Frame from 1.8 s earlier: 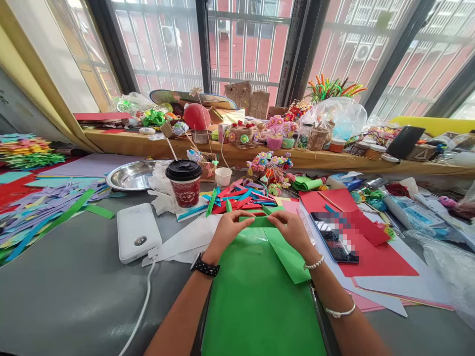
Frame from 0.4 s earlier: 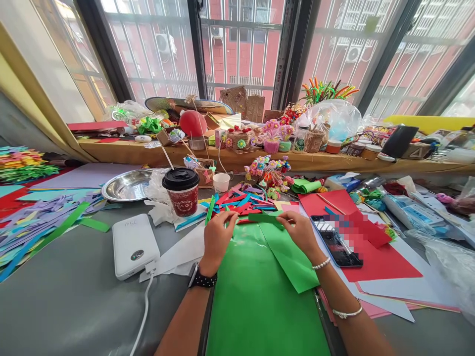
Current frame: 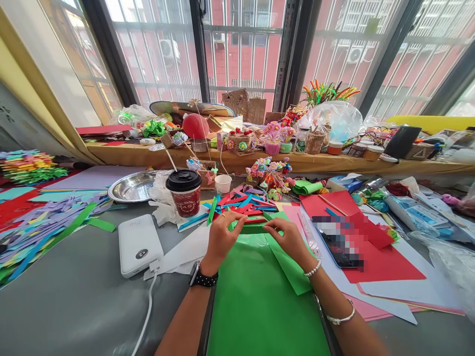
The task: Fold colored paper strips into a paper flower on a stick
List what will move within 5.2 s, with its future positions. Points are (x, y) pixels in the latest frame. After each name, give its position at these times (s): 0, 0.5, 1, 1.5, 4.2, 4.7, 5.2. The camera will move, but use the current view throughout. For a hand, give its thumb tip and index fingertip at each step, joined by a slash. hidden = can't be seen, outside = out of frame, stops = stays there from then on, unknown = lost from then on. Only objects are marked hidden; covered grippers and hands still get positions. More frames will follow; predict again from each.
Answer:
small green paper piece: (254, 228) (257, 225) (258, 219) (261, 227) (257, 218) stops
left hand: (247, 220)/(249, 220) (249, 224)/(252, 224) (242, 217)/(241, 210) (256, 228)/(260, 224) unknown
right hand: (265, 228)/(263, 231) (270, 221)/(267, 225) (274, 219)/(271, 222) (267, 226)/(263, 228) (272, 217)/(268, 220) stops

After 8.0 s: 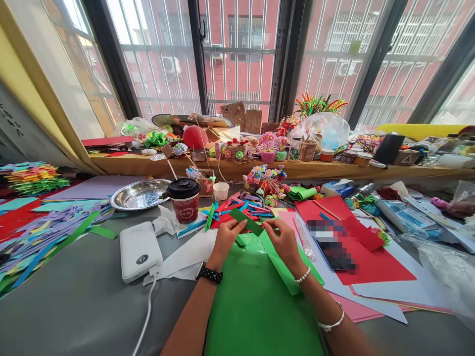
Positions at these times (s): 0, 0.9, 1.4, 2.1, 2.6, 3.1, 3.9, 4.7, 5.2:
small green paper piece: (247, 222) (246, 224) (256, 234) (256, 236) (259, 249) (259, 247) (258, 246) (259, 250) (260, 250)
left hand: (247, 221)/(248, 225) (250, 224)/(253, 216) (262, 241)/(264, 226) (256, 228)/(258, 224) (261, 235)/(260, 236) (258, 229)/(251, 238) (257, 227)/(256, 235) (263, 233)/(259, 243) (263, 234)/(252, 244)

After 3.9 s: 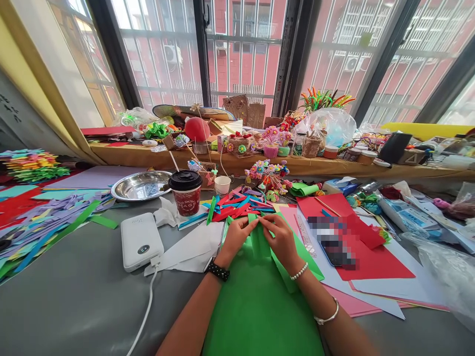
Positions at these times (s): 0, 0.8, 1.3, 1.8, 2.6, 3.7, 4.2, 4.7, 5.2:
small green paper piece: (259, 240) (260, 244) (261, 244) (259, 244) (259, 245) (256, 247) (255, 240) (261, 214) (251, 210)
left hand: (258, 222)/(257, 229) (264, 227)/(260, 237) (265, 228)/(253, 238) (264, 228)/(254, 237) (264, 230)/(262, 234) (266, 234)/(266, 235) (262, 226)/(261, 230) (261, 223)/(264, 227) (259, 221)/(257, 224)
right hand: (265, 225)/(255, 217) (265, 221)/(263, 223) (265, 221)/(264, 224) (264, 222)/(263, 225) (264, 221)/(266, 228) (264, 224)/(268, 231) (269, 223)/(272, 228) (276, 213)/(277, 215) (265, 220)/(267, 224)

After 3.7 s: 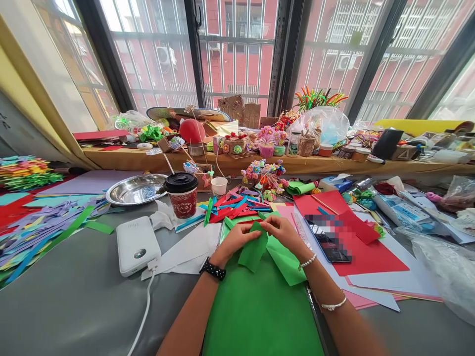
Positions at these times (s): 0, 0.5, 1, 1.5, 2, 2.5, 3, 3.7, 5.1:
small green paper piece: (254, 247) (252, 240) (257, 214) (248, 210) (250, 208) (253, 211) (257, 209) (260, 208) (253, 209)
left hand: (263, 234)/(264, 234) (258, 226)/(259, 230) (257, 223)/(261, 226) (256, 221)/(255, 225) (251, 217)/(250, 223) (252, 219)/(250, 226) (254, 222)/(254, 224) (254, 221)/(255, 225) (260, 226)/(259, 227)
right hand: (261, 224)/(265, 231) (266, 222)/(269, 228) (273, 213)/(274, 214) (262, 220)/(264, 223) (263, 228)/(258, 212) (263, 227)/(254, 216) (262, 225)/(255, 221) (259, 227)/(255, 225) (262, 221)/(262, 226)

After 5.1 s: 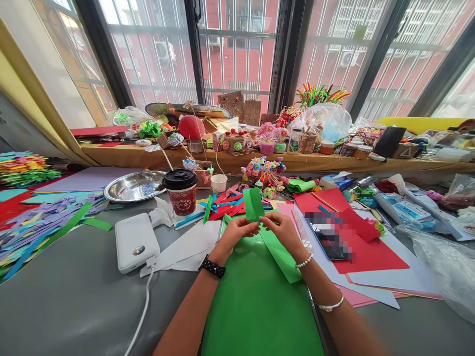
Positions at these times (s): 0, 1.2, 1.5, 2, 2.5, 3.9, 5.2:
right hand: (261, 218)/(261, 224) (258, 220)/(261, 226) (257, 219)/(262, 227) (257, 219)/(262, 227) (258, 218)/(262, 226) (254, 224)/(258, 229) (253, 225)/(256, 234)

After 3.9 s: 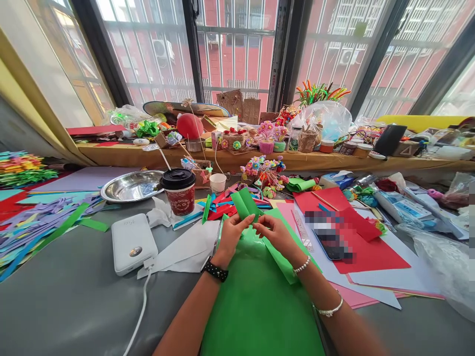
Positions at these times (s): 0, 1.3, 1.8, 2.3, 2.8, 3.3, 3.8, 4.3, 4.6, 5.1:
small green paper piece: (246, 207) (245, 207) (247, 208) (249, 208) (262, 219) (258, 228) (256, 230) (252, 231) (250, 232) (254, 236)
left hand: (253, 217)/(253, 217) (254, 219)/(256, 222) (254, 219)/(252, 223) (256, 221)/(258, 217) (267, 233)/(267, 227) (258, 220)/(261, 218) (255, 218)/(257, 220) (253, 217)/(254, 217) (253, 217)/(254, 216) (258, 223)/(259, 226)
right hand: (253, 224)/(257, 229) (252, 225)/(256, 234) (252, 224)/(257, 236) (259, 217)/(262, 228) (269, 210)/(267, 210) (264, 215)/(263, 215) (265, 219)/(255, 212) (262, 220)/(251, 214) (262, 219)/(252, 212) (260, 217)/(258, 221)

